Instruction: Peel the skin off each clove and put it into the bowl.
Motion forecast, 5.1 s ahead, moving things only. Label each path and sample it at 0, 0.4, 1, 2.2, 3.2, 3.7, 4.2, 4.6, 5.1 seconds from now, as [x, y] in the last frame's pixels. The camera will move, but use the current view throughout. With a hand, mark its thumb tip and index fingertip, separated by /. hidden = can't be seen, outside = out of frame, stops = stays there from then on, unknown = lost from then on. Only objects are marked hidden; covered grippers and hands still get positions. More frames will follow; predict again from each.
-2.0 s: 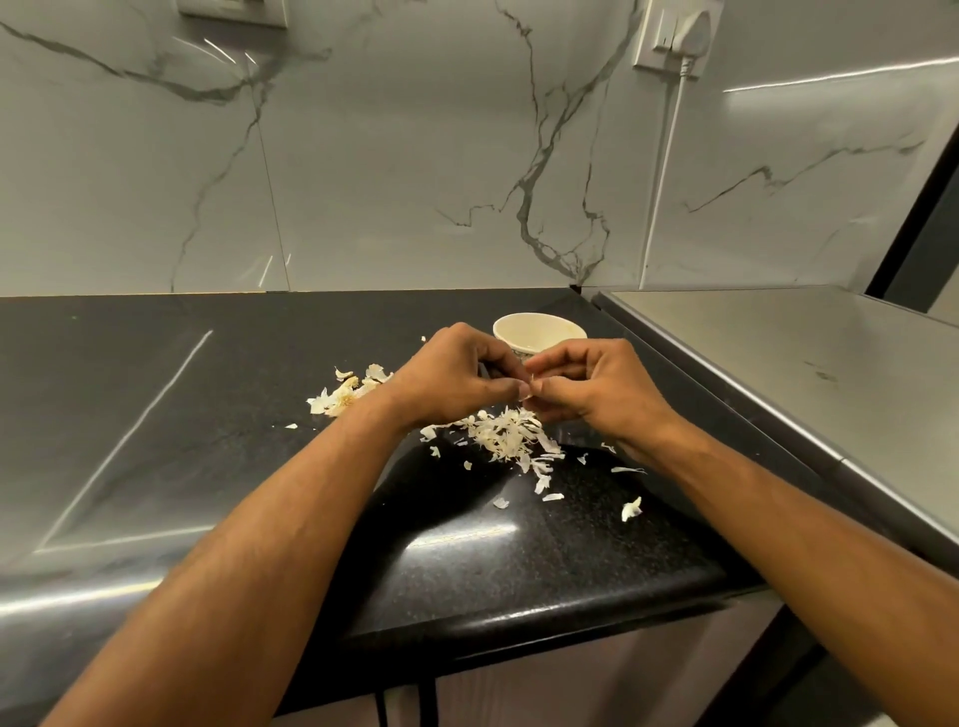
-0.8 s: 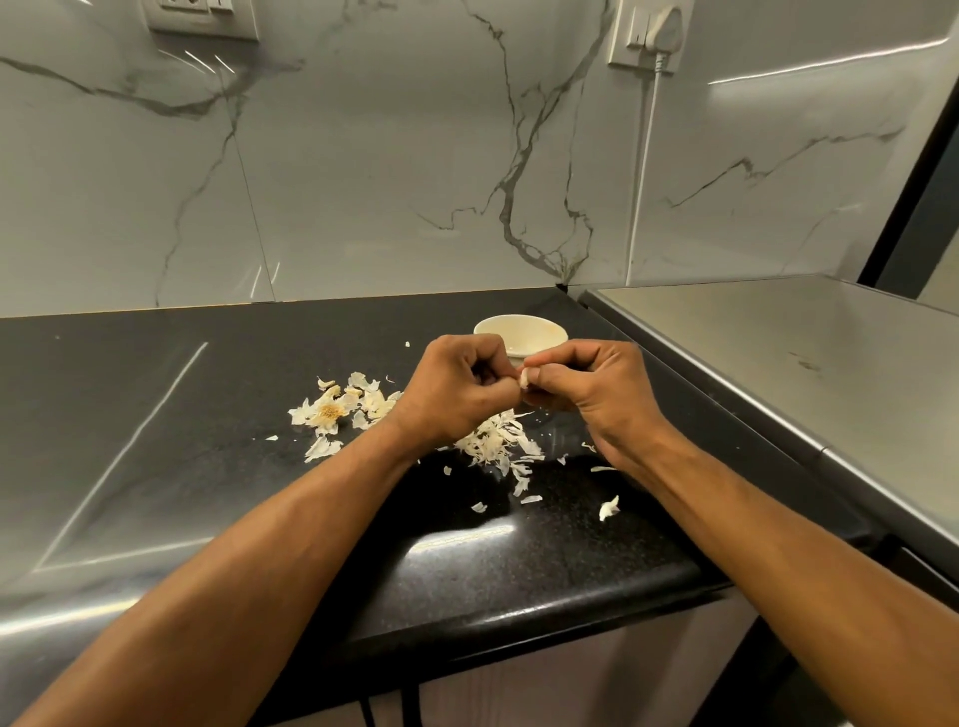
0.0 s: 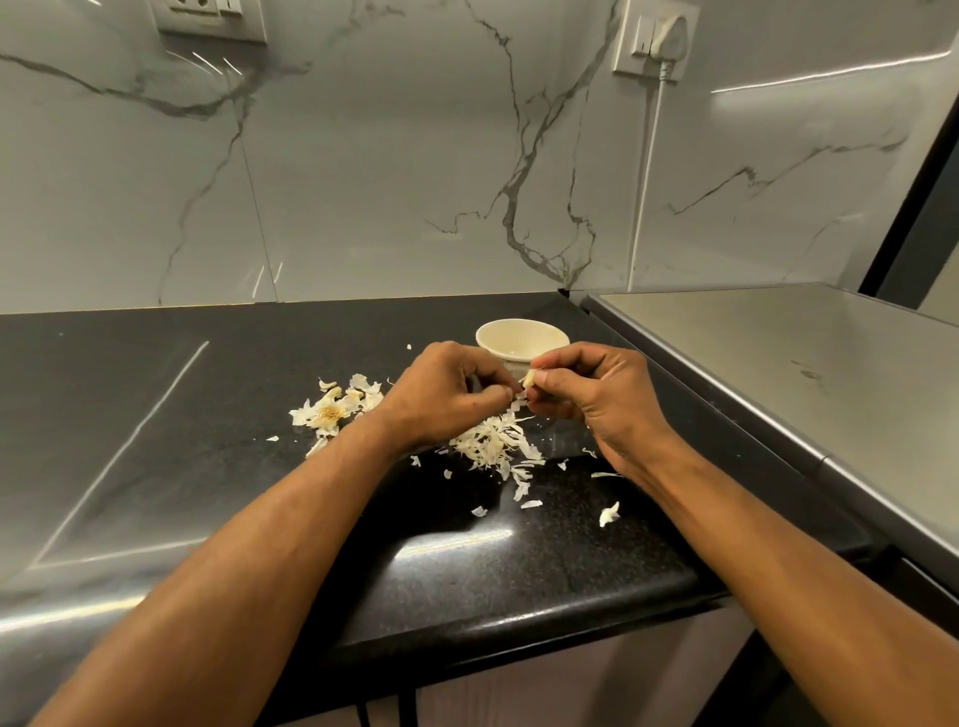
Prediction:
garlic clove: [529, 379] [522, 380] [522, 377] [541, 358] [528, 387] [527, 368] [548, 353] [533, 380] [528, 389]
left hand: [510, 388]/[518, 395] [518, 382]/[520, 384] [518, 374]/[520, 380] [503, 369]/[510, 386] [522, 385]/[519, 387] [518, 364]/[512, 375] [512, 385]/[508, 390] [516, 379]/[514, 379] [525, 386]/[526, 383]
right hand: [533, 378]/[534, 370] [533, 378]/[526, 373] [522, 384]/[528, 374] [543, 367]/[546, 347] [524, 388]/[531, 351] [528, 372]/[547, 324] [548, 358]/[565, 318] [532, 382]/[547, 333] [524, 392]/[537, 324]

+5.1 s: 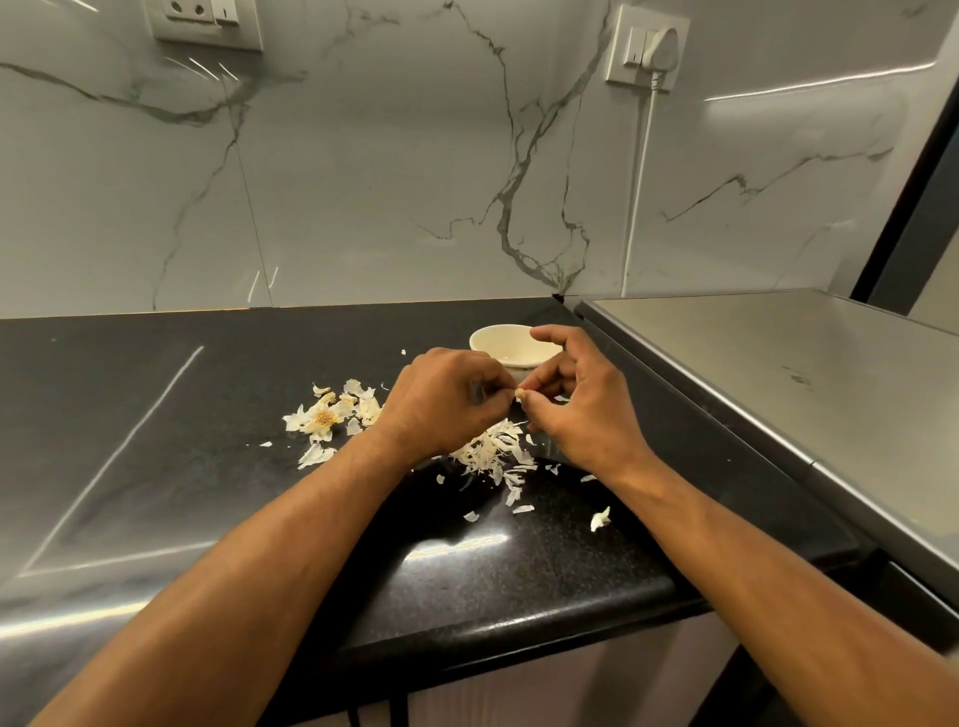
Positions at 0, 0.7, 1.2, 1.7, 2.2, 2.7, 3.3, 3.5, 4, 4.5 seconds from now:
garlic clove: [520, 394] [515, 394] [519, 384] [514, 392] [516, 386] [524, 381] [525, 381] [523, 381] [529, 377] [536, 374]
left hand: [518, 391]/[518, 389] [505, 392]/[504, 396] [501, 373]/[509, 386] [507, 383]/[507, 389] [509, 377]/[510, 386] [517, 382]/[517, 392] [524, 387]/[525, 384] [514, 380]/[515, 388] [504, 368]/[508, 377] [496, 396]/[503, 393]
right hand: [516, 397]/[529, 330] [519, 395]/[532, 328] [527, 389]/[525, 350] [518, 395]/[514, 369] [519, 391]/[517, 381] [527, 378]/[528, 366] [527, 381]/[535, 375] [526, 382]/[532, 376] [538, 381]/[533, 369] [533, 379]/[535, 365]

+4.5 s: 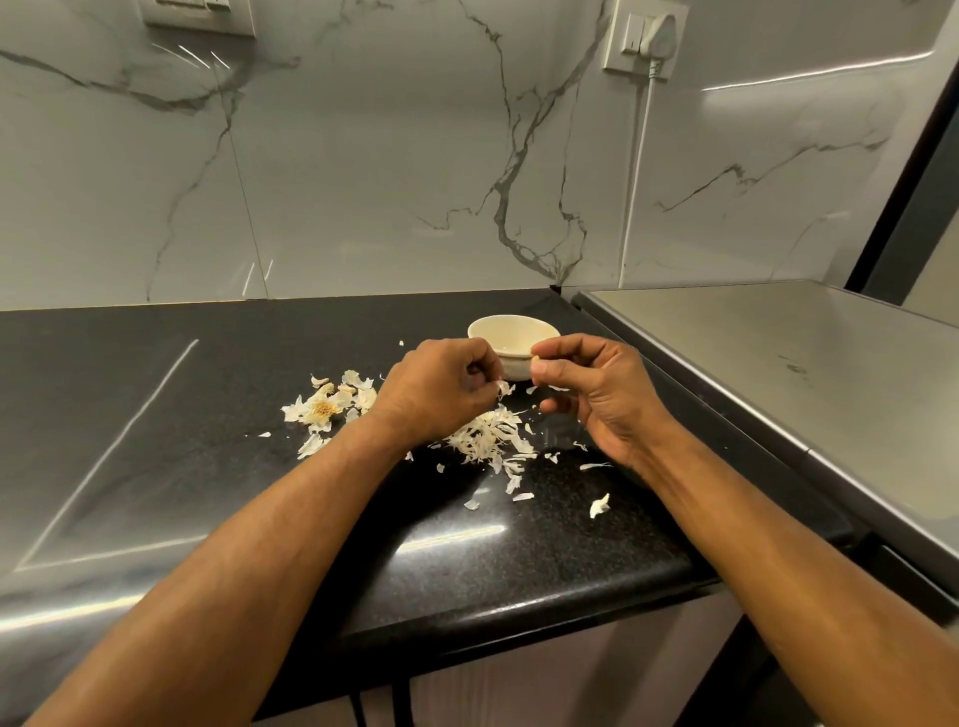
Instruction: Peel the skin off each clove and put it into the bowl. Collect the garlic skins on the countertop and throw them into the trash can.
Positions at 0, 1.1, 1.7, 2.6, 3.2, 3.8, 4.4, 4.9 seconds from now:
pile of garlic skins: [489, 435] [489, 435] [489, 435] [489, 435] [489, 435] [489, 435] [356, 392] [381, 360]
left hand: [495, 385]/[502, 383] [462, 382]/[482, 382] [456, 376]/[480, 375] [475, 392]/[470, 334] [458, 369]/[456, 324] [444, 351]/[434, 322] [399, 334]/[403, 325] [336, 319]/[349, 329]
right hand: [532, 368]/[534, 354] [483, 454]/[469, 427] [534, 403]/[521, 398] [512, 393]/[525, 354] [489, 405]/[497, 377] [464, 431]/[506, 380] [398, 397]/[417, 363] [376, 348]/[404, 332]

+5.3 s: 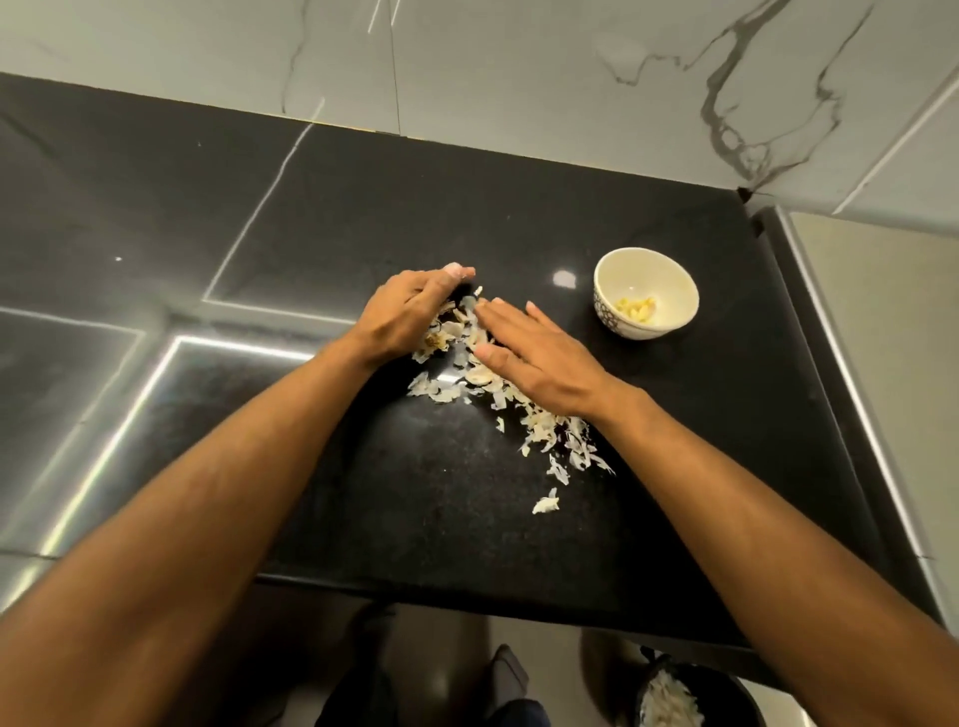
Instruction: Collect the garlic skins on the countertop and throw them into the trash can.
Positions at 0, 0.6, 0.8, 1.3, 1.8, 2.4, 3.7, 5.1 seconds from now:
pile of garlic skins: [482, 378] [462, 369] [468, 383] [453, 386] [495, 393] [482, 400] [487, 391] outside
left hand: [462, 265]/[481, 278] [448, 298]/[473, 302] [433, 309]/[455, 303] [423, 308]/[441, 288] [458, 352]/[474, 329] [457, 342]/[479, 327] [439, 327]/[496, 328] [929, 580]/outside
right hand: [478, 347]/[477, 303] [478, 363]/[484, 316] [496, 362]/[492, 318] [463, 365]/[454, 317] [539, 394]/[554, 352] [470, 429]/[546, 365] [523, 354]/[501, 344] outside

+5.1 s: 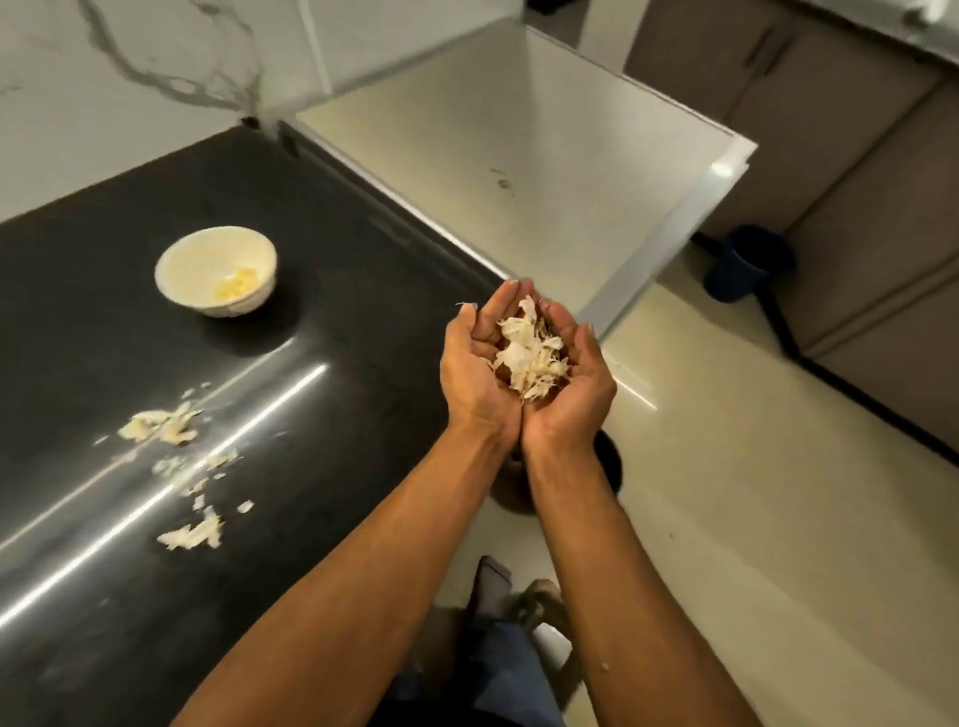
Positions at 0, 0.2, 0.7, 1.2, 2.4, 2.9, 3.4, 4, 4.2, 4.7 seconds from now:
pile of garlic skins: [529, 352] [615, 373] [656, 425] [595, 453] [556, 472] stops
small clump of garlic skin scraps: [183, 468] [183, 468] [183, 468] [183, 468] [183, 468] [183, 468] [183, 468] [183, 468] [183, 468] [177, 502]
left hand: [474, 308]/[526, 288] [578, 323]/[632, 310] [644, 383]/[680, 381] [592, 419]/[609, 425] [691, 419]/[678, 408] [727, 378]/[719, 337] [433, 380]/[432, 326] [144, 461]/[143, 415] [88, 497]/[82, 458] [35, 521]/[34, 486]
right hand: [575, 326]/[542, 308] [674, 352]/[642, 331] [701, 409]/[684, 395] [619, 438]/[614, 432] [700, 426]/[686, 418] [756, 384]/[725, 361] [469, 343]/[444, 324] [208, 402]/[194, 391] [154, 420]/[146, 383] [144, 561]/[103, 506]

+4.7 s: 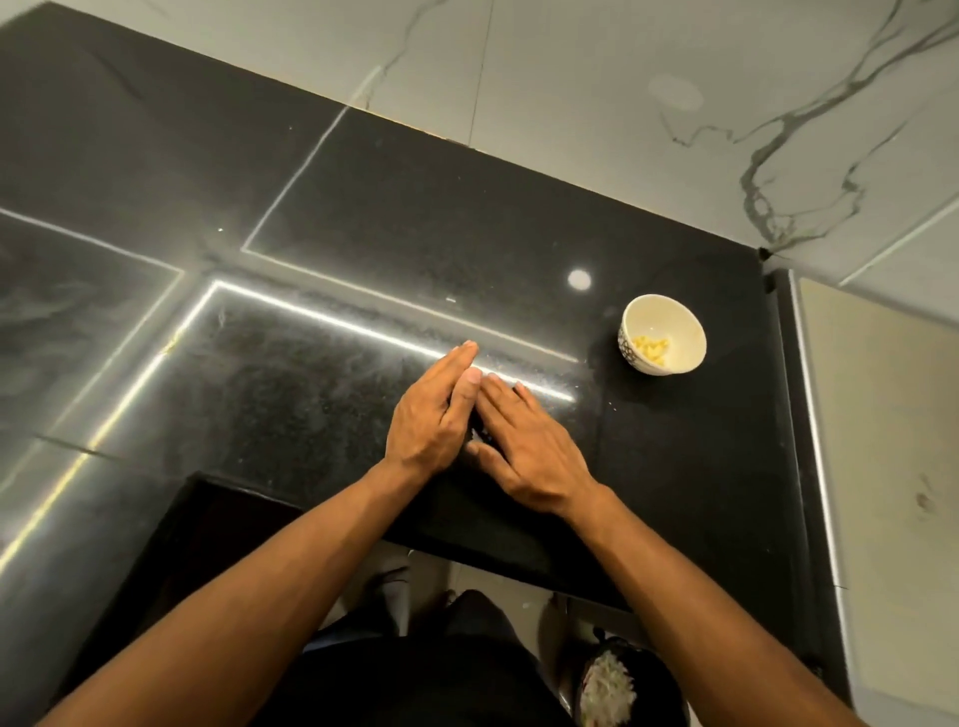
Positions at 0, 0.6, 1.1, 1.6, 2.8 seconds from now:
small clump of garlic skin scraps: [507, 427] [480, 449] [468, 468] [455, 488] [431, 575]
left hand: [472, 372]/[474, 343] [441, 402]/[432, 374] [394, 489]/[355, 448] [350, 543]/[306, 521] [363, 569]/[368, 525]
right hand: [466, 440]/[473, 381] [475, 480]/[461, 409] [442, 472]/[433, 400] [454, 470]/[451, 399] [407, 597]/[369, 488]

